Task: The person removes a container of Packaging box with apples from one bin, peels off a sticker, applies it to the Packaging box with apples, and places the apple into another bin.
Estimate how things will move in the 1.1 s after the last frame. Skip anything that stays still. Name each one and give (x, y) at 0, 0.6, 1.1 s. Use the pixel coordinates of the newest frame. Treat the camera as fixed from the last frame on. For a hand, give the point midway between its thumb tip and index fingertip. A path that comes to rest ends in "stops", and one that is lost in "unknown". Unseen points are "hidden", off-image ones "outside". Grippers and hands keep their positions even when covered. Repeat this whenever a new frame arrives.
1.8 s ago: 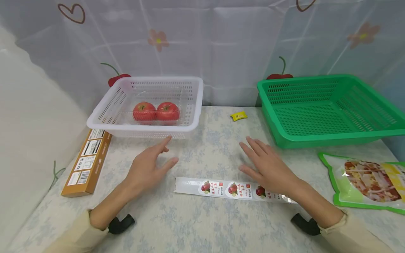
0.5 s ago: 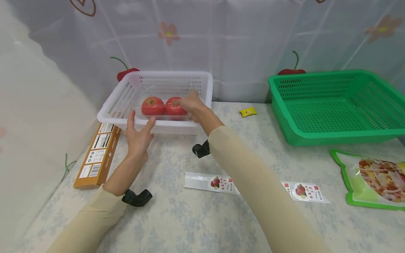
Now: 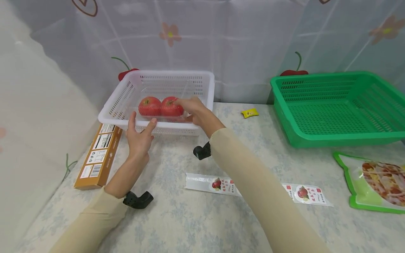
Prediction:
clear plastic box with two apples: (162, 102) (162, 101) (161, 92)
right hand: (182, 102) (181, 102) (185, 94)

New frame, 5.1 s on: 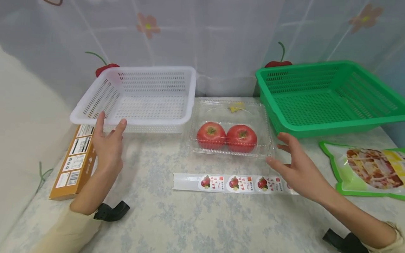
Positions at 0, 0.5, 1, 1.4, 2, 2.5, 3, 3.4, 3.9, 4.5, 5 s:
white fruit label sticker: (212, 182) (212, 182) (212, 182) (212, 182) (212, 182) (206, 183) (211, 182) (212, 183) (221, 184) (228, 179) (229, 153)
left hand: (114, 115) (163, 145) (193, 179) stops
right hand: (274, 145) (240, 180) (208, 186) (204, 182) (203, 185) (203, 185) (209, 185) (210, 184) (221, 187) (232, 177) (235, 151)

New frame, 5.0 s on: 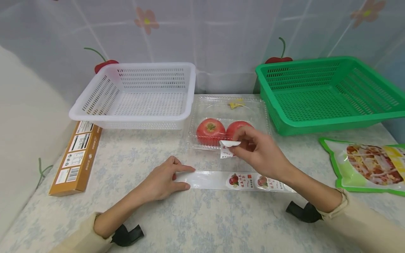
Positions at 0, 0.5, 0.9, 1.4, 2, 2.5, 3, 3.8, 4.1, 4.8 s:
white fruit label sticker: (228, 148) (231, 115) (228, 118) (228, 118) (224, 119) (226, 118) stops
left hand: (194, 178) (194, 179) (194, 179) (194, 158) (201, 141) (200, 141) (200, 136) (197, 130) stops
right hand: (234, 147) (234, 115) (233, 117) (232, 116) (231, 124) (226, 117) (224, 116) (236, 118) (234, 118) (225, 128)

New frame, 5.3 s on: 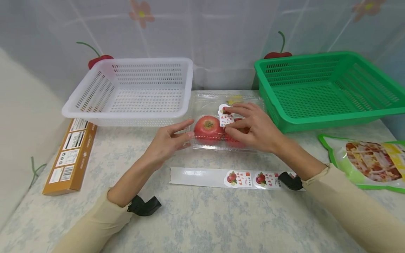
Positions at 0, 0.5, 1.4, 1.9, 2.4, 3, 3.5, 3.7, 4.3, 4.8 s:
right hand: (229, 130) (230, 122) (229, 126) (227, 121) (222, 132) (229, 131) (222, 111) (225, 112) (228, 122) (221, 117)

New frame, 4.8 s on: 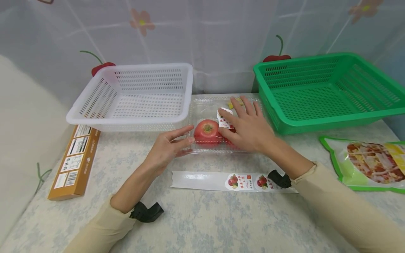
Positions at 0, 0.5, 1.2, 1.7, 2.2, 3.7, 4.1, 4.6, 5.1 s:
right hand: (221, 120) (223, 117) (227, 118) (228, 119) (228, 125) (233, 128) (262, 118) (344, 111) (353, 103)

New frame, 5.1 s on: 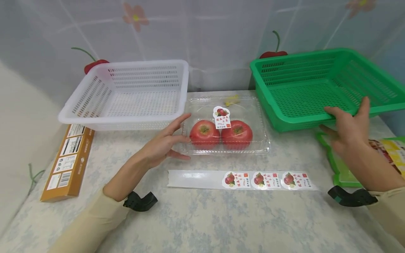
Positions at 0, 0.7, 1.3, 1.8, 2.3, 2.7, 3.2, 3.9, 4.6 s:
clear plastic box with two apples: (224, 126) (225, 127) (234, 142) (235, 119) (277, 68) (323, 53) (324, 74) (315, 84) (320, 85)
white fruit label sticker: (221, 117) (223, 119) (231, 131) (230, 108) (270, 56) (319, 37) (323, 61) (318, 72) (317, 76)
left hand: (192, 126) (194, 127) (196, 140) (187, 120) (228, 71) (280, 47) (297, 64) (309, 71) (317, 75)

